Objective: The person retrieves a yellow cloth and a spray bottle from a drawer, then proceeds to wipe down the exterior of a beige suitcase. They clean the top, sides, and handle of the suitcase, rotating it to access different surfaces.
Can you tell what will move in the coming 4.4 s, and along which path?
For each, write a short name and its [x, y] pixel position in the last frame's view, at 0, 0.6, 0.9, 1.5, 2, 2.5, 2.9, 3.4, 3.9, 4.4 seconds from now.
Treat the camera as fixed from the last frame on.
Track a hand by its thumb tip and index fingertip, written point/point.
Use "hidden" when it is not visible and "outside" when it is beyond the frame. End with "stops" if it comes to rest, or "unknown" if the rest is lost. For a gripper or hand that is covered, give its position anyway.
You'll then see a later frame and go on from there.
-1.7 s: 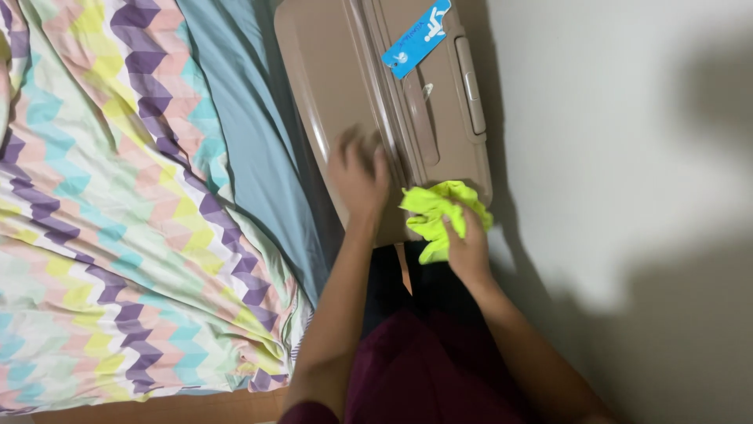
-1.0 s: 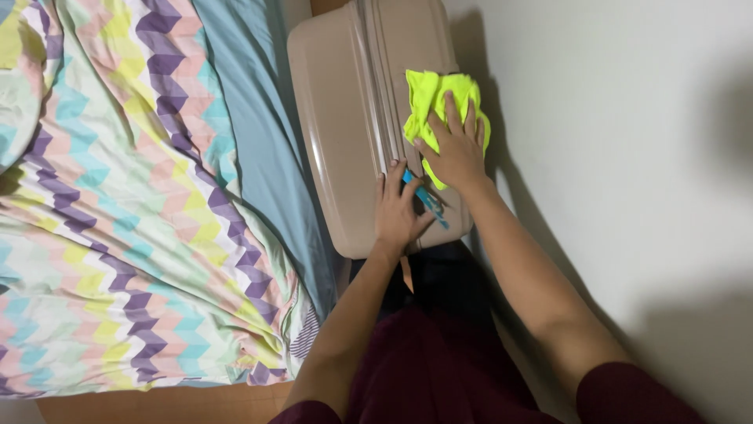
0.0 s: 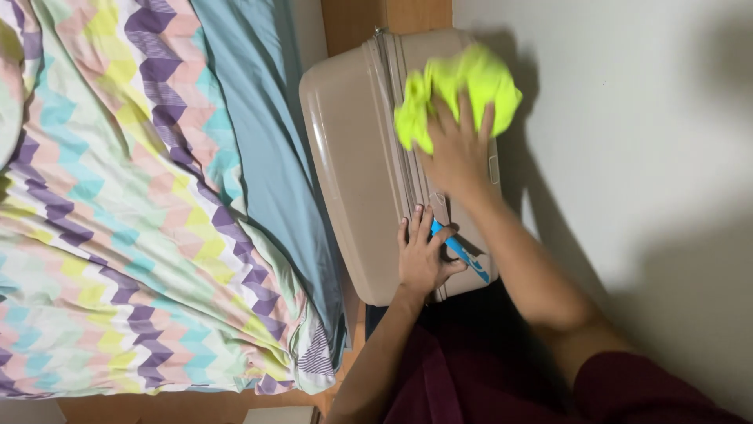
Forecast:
beige suitcase: [398, 165] [404, 171] [399, 169] [408, 130] [402, 125] [399, 145] [391, 145] [394, 132] [387, 148] [381, 137]
yellow cloth: [456, 97] [471, 35] [455, 38] [490, 74] [481, 94] [503, 153] [487, 147] [531, 137] [493, 151] [562, 182]
blue luggage tag: [459, 251] [463, 251] [461, 245] [462, 222] [458, 209] [452, 223] [448, 218] [445, 208] [440, 214] [435, 206]
left hand: [463, 265]/[452, 231] [464, 262]/[453, 232] [463, 263]/[451, 230] [472, 230]/[453, 198] [473, 216]/[448, 186] [469, 231]/[445, 199] [465, 229]/[441, 199] [459, 217]/[437, 185] [452, 220]/[434, 185] [450, 222]/[432, 189]
right hand: [414, 128]/[429, 96] [480, 50]/[462, 55] [438, 59]/[465, 32] [486, 80]/[495, 60] [484, 101]/[495, 82] [495, 129]/[492, 127] [482, 126]/[481, 122] [556, 135]/[549, 107] [484, 154]/[509, 133] [558, 175]/[550, 124]

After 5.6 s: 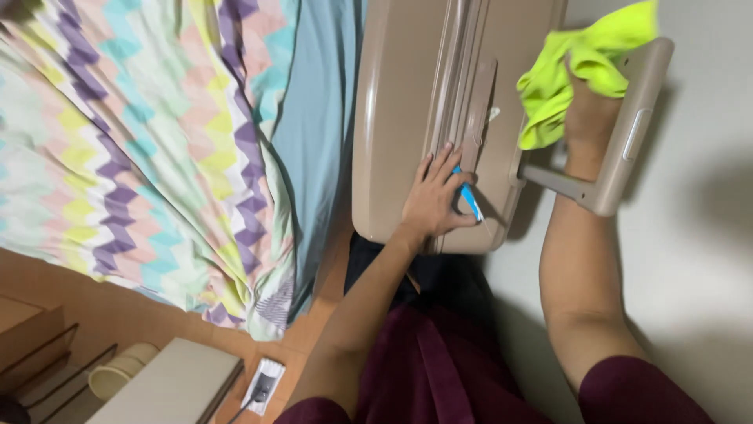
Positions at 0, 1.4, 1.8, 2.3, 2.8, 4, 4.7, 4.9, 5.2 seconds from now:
beige suitcase: [447, 118] [434, 127] [433, 127] [431, 127] [434, 126] [435, 121] [437, 115] stops
yellow cloth: [574, 71] [529, 118] [529, 137] [515, 189] [522, 179] [557, 82] [555, 173] [518, 259] [480, 228]
blue luggage tag: [469, 197] [418, 238] [447, 227] [450, 218] [455, 217] [484, 213] [475, 202] [485, 204] [445, 83]
left hand: [475, 213]/[470, 175] [453, 213]/[446, 176] [458, 213]/[446, 174] [457, 214]/[443, 175] [455, 211]/[444, 173] [466, 216]/[453, 177] [468, 214]/[455, 176] [474, 203]/[467, 170] [403, 157]/[373, 128]
right hand: [570, 57]/[587, 39] [535, 122]/[530, 115] [522, 136]/[525, 125] [525, 187]/[525, 177] [514, 178]/[522, 155] [530, 94]/[558, 75] [569, 172]/[566, 160] [484, 246]/[516, 230] [471, 234]/[475, 210]

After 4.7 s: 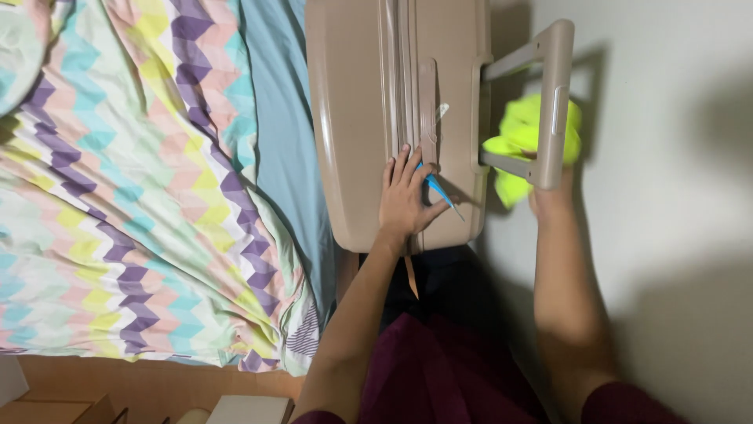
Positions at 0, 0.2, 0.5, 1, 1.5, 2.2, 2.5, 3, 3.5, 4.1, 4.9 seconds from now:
beige suitcase: [400, 118] [403, 114] [399, 112] [404, 120] [405, 103] [413, 96] [418, 94] [419, 120] [444, 152] [426, 144] [399, 111]
yellow cloth: [527, 141] [513, 232] [470, 212] [495, 17] [445, 162] [444, 163] [446, 173] [455, 207] [526, 206] [366, 169] [368, 163]
blue luggage tag: [438, 188] [448, 183] [490, 104] stops
left hand: [456, 202]/[434, 169] [458, 190]/[443, 160] [379, 165]/[344, 146] [384, 166]/[337, 144] [384, 163]/[340, 142] [385, 158]/[345, 137] [382, 147]/[344, 121] [375, 123]/[351, 96] [413, 169]/[376, 146] [358, 207]/[354, 182] [394, 178]/[381, 165]
right hand: [539, 137]/[534, 126] [478, 228]/[504, 205] [462, 219]/[461, 197] outside [418, 181]/[438, 137] [421, 193]/[432, 151] [426, 197]/[439, 151] [431, 216]/[445, 188] [497, 203]/[506, 191] [361, 186]/[369, 155] [408, 137]/[416, 105]

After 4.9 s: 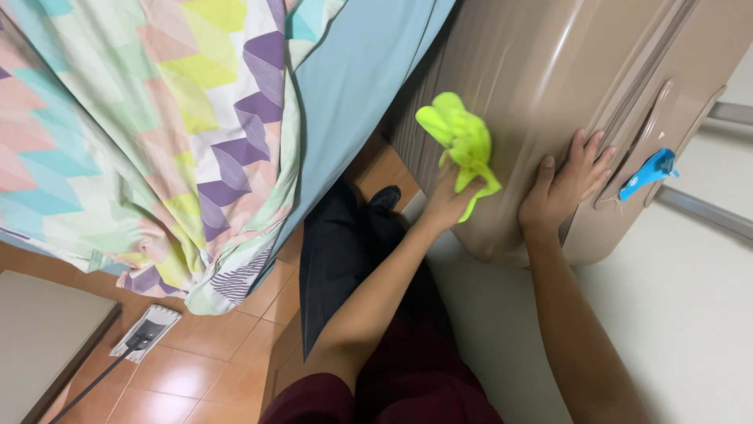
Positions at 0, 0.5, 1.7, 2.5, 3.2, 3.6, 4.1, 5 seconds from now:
beige suitcase: [559, 124] [539, 135] [583, 112] [609, 113] [582, 115] [551, 129] [568, 146] [622, 201]
yellow cloth: [461, 144] [447, 104] [440, 80] outside [441, 103] [505, 121] [465, 183] [443, 269]
left hand: [485, 182]/[471, 154] [448, 141]/[440, 128] [445, 94]/[439, 88] outside [441, 108]/[441, 97] [481, 150]/[481, 125] [491, 221]/[491, 208] [441, 282]/[447, 252]
right hand: [549, 158]/[580, 131] [568, 169]/[600, 145] [559, 165]/[597, 141] [554, 171]/[590, 145] [566, 165]/[602, 143] [620, 135]/[648, 119] [646, 130]/[681, 116] outside

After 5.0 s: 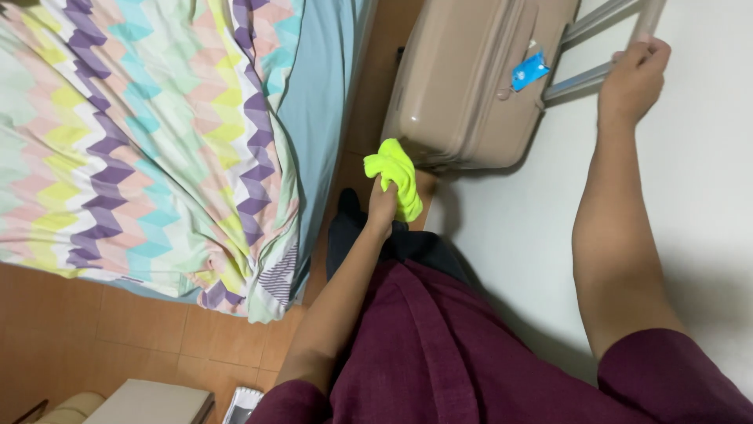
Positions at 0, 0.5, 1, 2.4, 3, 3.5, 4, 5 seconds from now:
beige suitcase: [476, 77] [447, 99] [434, 98] [409, 227] hidden hidden [362, 368] [353, 388]
yellow cloth: [397, 177] [413, 175] [401, 162] [302, 300] [311, 366] [300, 367] outside outside
left hand: [396, 183]/[396, 167] [440, 175]/[423, 170] [440, 150]/[409, 164] [316, 309]/[300, 276] [317, 365]/[309, 338] [311, 378]/[310, 330] outside/[300, 396] outside
right hand: [646, 45]/[646, 41] [554, 91]/[610, 42] [553, 94]/[565, 95] [527, 242]/[536, 229] unknown

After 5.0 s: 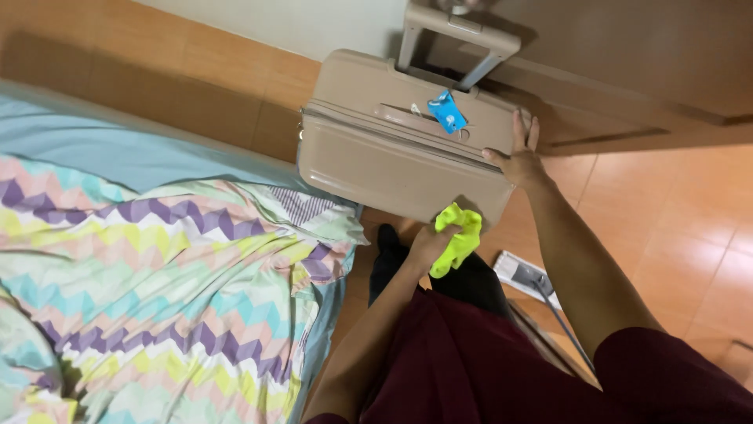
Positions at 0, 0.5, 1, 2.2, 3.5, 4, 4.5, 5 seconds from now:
beige suitcase: [412, 141] [481, 181] [550, 270] [473, 284] [470, 303] [474, 302] [470, 302] [464, 296]
yellow cloth: [456, 238] [478, 249] [552, 357] [544, 360] [476, 302] [468, 298] [478, 302] [485, 312]
left hand: [458, 224]/[458, 226] [485, 248]/[485, 228] [580, 321]/[572, 319] [485, 342]/[494, 313] [439, 370]/[450, 343] [457, 330]/[444, 307] [463, 327]/[460, 304] [471, 330]/[467, 308]
right hand: [486, 152]/[523, 106] [543, 220]/[590, 197] [592, 354]/[547, 325] [510, 363]/[518, 348] [470, 310]/[470, 296] [449, 310]/[444, 298] [469, 300]/[471, 283] [472, 316]/[472, 302]

